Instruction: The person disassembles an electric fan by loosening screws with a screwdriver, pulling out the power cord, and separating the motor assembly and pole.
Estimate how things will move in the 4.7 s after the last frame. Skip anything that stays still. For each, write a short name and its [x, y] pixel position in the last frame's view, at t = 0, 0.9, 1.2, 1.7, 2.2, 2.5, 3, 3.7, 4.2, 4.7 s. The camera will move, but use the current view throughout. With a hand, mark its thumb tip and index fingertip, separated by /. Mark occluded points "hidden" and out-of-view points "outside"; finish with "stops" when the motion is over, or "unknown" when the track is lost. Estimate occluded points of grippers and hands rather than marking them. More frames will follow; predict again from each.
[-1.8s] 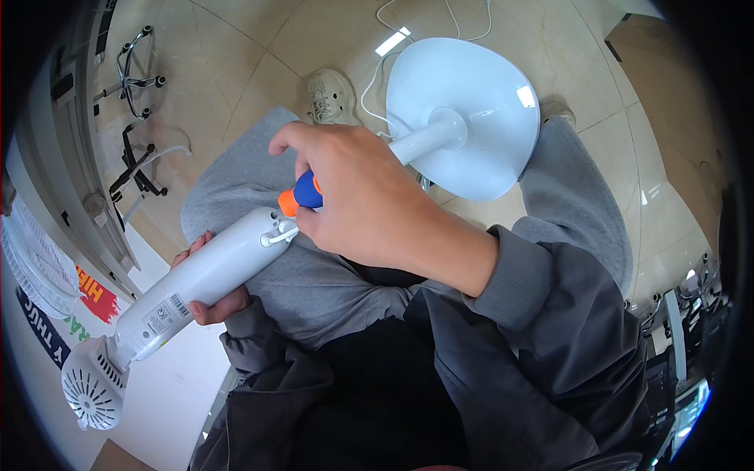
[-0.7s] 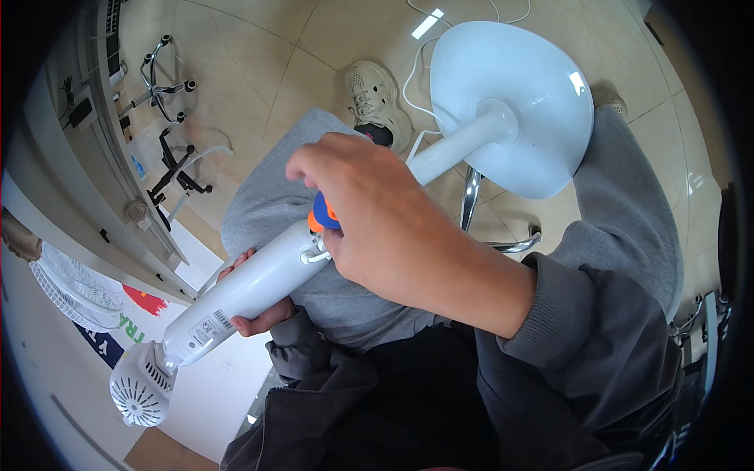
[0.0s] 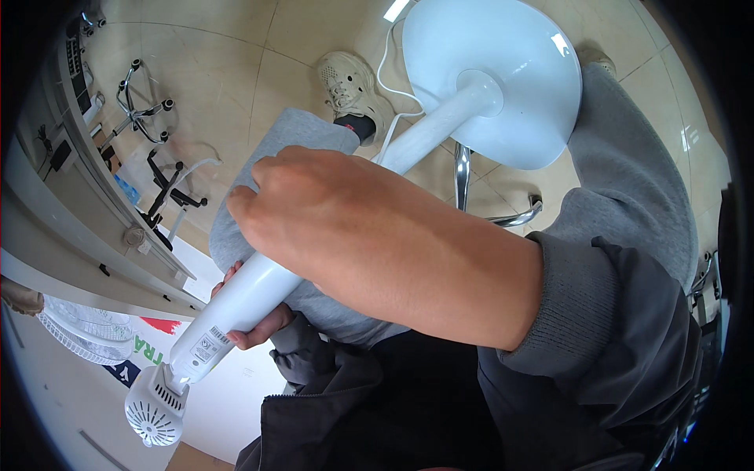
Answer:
white pedestal fan: [266, 280] [268, 279] [253, 297] [252, 294] [252, 288] [266, 275] [277, 262] [243, 305] [251, 287] [249, 303]
left hand: [231, 332]/[217, 284] [232, 331]/[217, 284] [225, 329]/[217, 281] [227, 333]/[207, 292] [231, 332]/[213, 288] [228, 329]/[213, 279] [231, 327]/[219, 275] [339, 183]/[317, 129] [351, 171]/[338, 155] [363, 181]/[351, 165]
right hand: [281, 307]/[272, 243] [304, 304]/[293, 245] [300, 295]/[294, 252] [295, 303]/[295, 264] [298, 290]/[291, 261] [298, 293]/[297, 264] [290, 253]/[273, 243] [274, 247]/[213, 218] [262, 223]/[347, 177] [315, 236]/[320, 187]

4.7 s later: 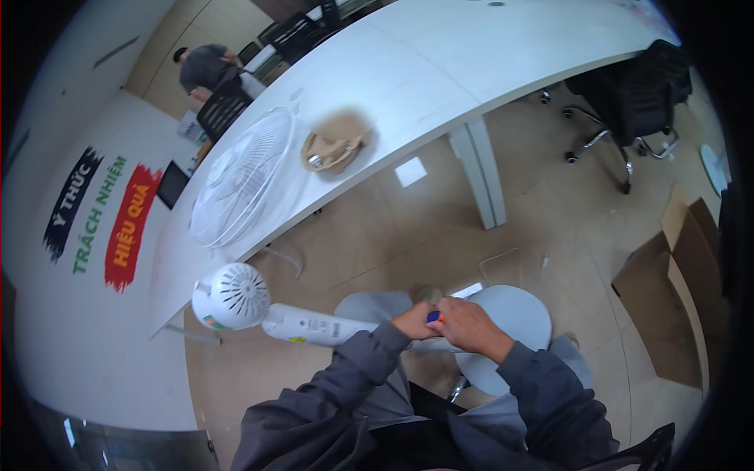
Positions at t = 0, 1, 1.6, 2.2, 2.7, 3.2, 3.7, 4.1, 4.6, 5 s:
blue and orange screwdriver: [432, 318] [431, 320] [417, 313] [420, 319] [412, 318] [412, 316] [415, 317] [412, 314] [411, 313] [417, 318]
white pedestal fan: [359, 333] [357, 333] [357, 333] [385, 338] [390, 345] [390, 345] [390, 345] [390, 345] [390, 345] [386, 340]
left hand: [445, 332]/[442, 325] [423, 330]/[429, 321] [411, 323]/[410, 314] [375, 357]/[376, 328] [401, 331]/[406, 308] [407, 330]/[411, 322] [419, 327]/[419, 320] [409, 323]/[412, 316] [410, 325]/[412, 307] [371, 358]/[387, 326]
right hand: [429, 329]/[443, 315] [442, 329]/[439, 317] [417, 311]/[433, 318] [420, 320]/[433, 320] [421, 322]/[425, 313] [415, 324]/[424, 312] [425, 320]/[429, 314] [428, 320]/[427, 310] [420, 318]/[429, 310] [431, 321]/[421, 309]

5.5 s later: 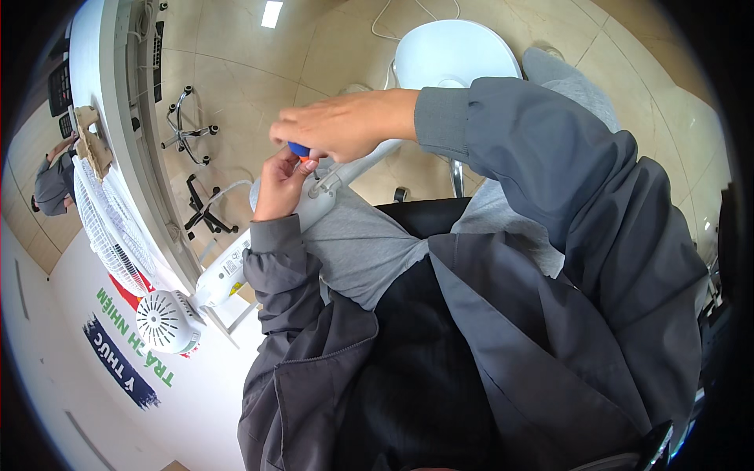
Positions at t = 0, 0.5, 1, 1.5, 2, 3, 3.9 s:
blue and orange screwdriver: [300, 151] [308, 149] [319, 146] hidden hidden hidden hidden
white pedestal fan: [313, 204] [311, 193] [314, 194] [311, 195] [314, 194] [257, 222] [257, 215]
left hand: [319, 163]/[317, 146] [329, 214]/[310, 178] [324, 224]/[311, 188] [327, 221]/[310, 190] [326, 223]/[311, 188] [325, 225]/[307, 197] [314, 213]/[304, 200]
right hand: [315, 158]/[292, 144] [312, 150]/[317, 135] [332, 154]/[334, 130] [316, 142]/[322, 126] [319, 146]/[315, 127] [320, 149]/[323, 141] [339, 151]/[352, 144]

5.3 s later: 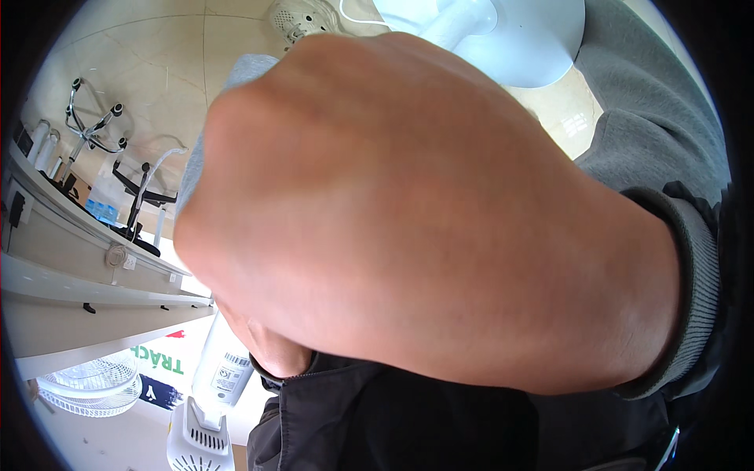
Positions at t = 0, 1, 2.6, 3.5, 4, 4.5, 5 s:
blue and orange screwdriver: hidden hidden [284, 196] [318, 174] [324, 166] [323, 155] [322, 172]
white pedestal fan: [230, 353] [229, 374] [254, 330] stops
left hand: [284, 250]/[254, 228] [282, 233]/[262, 213] [303, 192]/[289, 157] [324, 173]/[304, 137] [329, 174]/[302, 147] [313, 166]/[306, 128] [332, 174]/[310, 127]
right hand: [322, 227]/[334, 208] [278, 246]/[283, 224] [297, 252]/[300, 189] [353, 201]/[299, 195] [357, 181]/[356, 149] [348, 211]/[294, 150] [372, 183]/[287, 213]

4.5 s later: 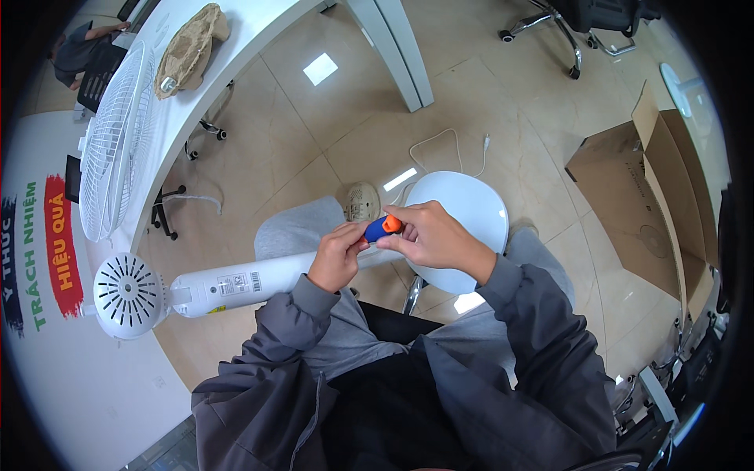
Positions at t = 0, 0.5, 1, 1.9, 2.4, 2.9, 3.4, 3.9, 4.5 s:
blue and orange screwdriver: [378, 230] [373, 235] [363, 236] [359, 228] [353, 230] [361, 228] [358, 224] [363, 224] [365, 223]
left hand: [358, 243]/[374, 223] [365, 248]/[372, 226] [355, 246]/[358, 232] [352, 241]/[351, 225] [348, 239]/[353, 227] [354, 240]/[354, 220] [355, 241]/[360, 220] [355, 243]/[356, 219] [364, 241]/[367, 222]
right hand: [385, 238]/[382, 215] [393, 239]/[375, 223] [369, 237]/[389, 238] [363, 232]/[381, 218] [378, 235]/[365, 224] [360, 229]/[384, 225] [382, 231]/[372, 220] [365, 217]/[394, 226] [384, 224]/[378, 218]

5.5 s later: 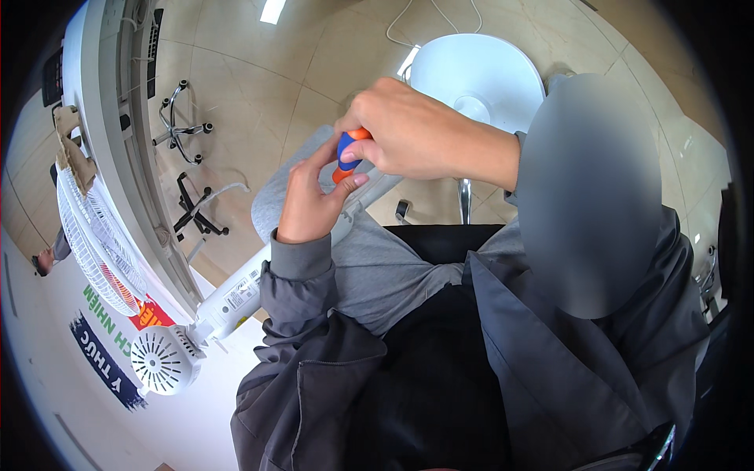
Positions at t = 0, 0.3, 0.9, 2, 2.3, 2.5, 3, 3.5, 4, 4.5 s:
left hand: [365, 177]/[347, 138] [350, 176]/[353, 148] [361, 175]/[350, 144] [347, 172]/[348, 144] [343, 176]/[346, 151] [348, 177]/[335, 149] [361, 174]/[353, 156] [358, 182]/[340, 164] [358, 176]/[355, 155] [362, 184]/[345, 165]
right hand: [349, 152]/[364, 141] [371, 151]/[341, 141] [356, 150]/[366, 147] [374, 138]/[349, 131] [367, 151]/[327, 134] [337, 149]/[350, 134] [380, 158]/[352, 146] [340, 150]/[373, 141] [375, 147]/[354, 148] [330, 149]/[370, 137]

